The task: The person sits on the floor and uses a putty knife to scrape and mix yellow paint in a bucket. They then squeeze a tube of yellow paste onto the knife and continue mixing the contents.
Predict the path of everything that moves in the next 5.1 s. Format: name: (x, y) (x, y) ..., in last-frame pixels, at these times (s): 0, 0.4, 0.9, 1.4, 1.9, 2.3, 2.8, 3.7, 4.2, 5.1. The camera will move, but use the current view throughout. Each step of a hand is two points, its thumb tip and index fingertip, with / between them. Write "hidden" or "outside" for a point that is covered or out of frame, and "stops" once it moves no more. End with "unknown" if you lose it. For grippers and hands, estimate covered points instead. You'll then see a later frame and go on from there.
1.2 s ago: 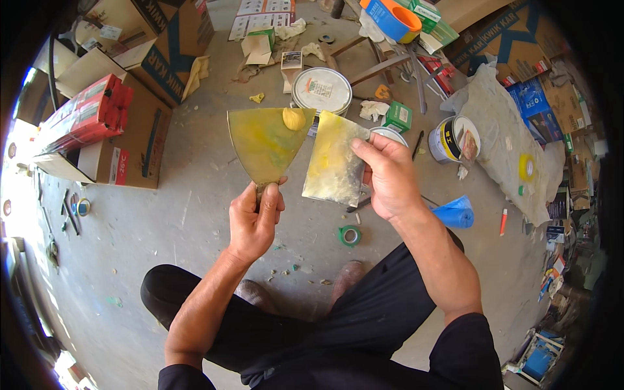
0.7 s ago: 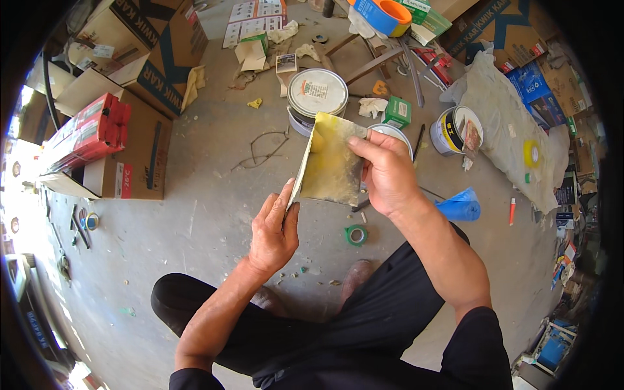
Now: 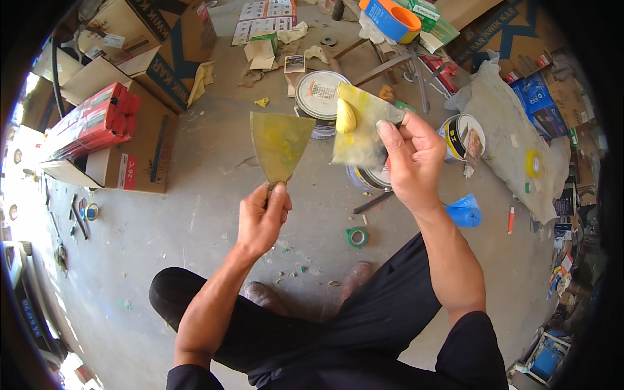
yellow-stained putty knife with handle: (280, 156) (306, 176) (280, 161) (285, 165) (288, 165) (294, 168) (285, 160) (294, 167) (297, 173) (304, 168)
rectangular metal scraper: (367, 128) (339, 139) (332, 127) (310, 133) (316, 132) (326, 130) (367, 122) (358, 118) (342, 140) (336, 163)
left hand: (280, 187)/(289, 185) (280, 188)/(302, 220) (269, 182)/(296, 196) (282, 188)/(303, 199) (281, 189)/(302, 200) (278, 190)/(300, 210) (268, 186)/(291, 210) (271, 185)/(288, 216) (278, 187)/(294, 216) (283, 203)/(288, 164)
right hand: (377, 129)/(371, 117) (357, 147)/(343, 133) (354, 148)/(339, 128) (323, 167)/(303, 145) (323, 170)/(307, 145) (355, 146)/(336, 131) (380, 122)/(366, 104) (368, 122)/(366, 114) (360, 149)/(350, 135) (350, 146)/(334, 133)

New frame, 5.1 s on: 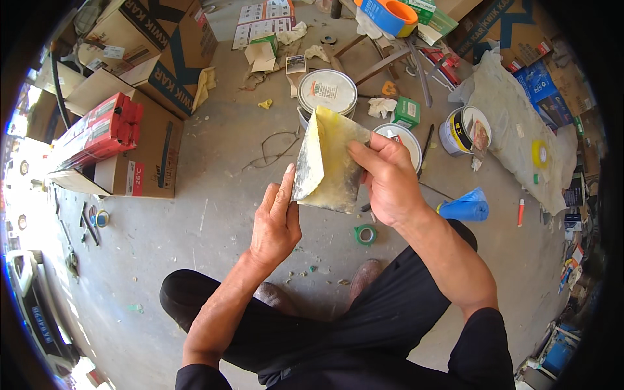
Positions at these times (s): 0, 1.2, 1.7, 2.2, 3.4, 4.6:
yellow-stained putty knife with handle: (308, 168) (303, 172) (293, 165) (274, 150) (314, 190) (275, 142)
rectangular metal scraper: (338, 161) (321, 140) (356, 134) (371, 130) (376, 176) (387, 150)
left hand: (289, 203)/(291, 164) (285, 188)/(306, 213) (273, 189)/(297, 215) (259, 173)/(282, 199) (281, 205)/(296, 241) (256, 175)/(290, 206)
right hand: (350, 143)/(334, 131) (352, 150)/(335, 139) (359, 142)/(351, 133) (389, 115)/(376, 101) (358, 154)/(345, 157) (402, 141)/(393, 135)

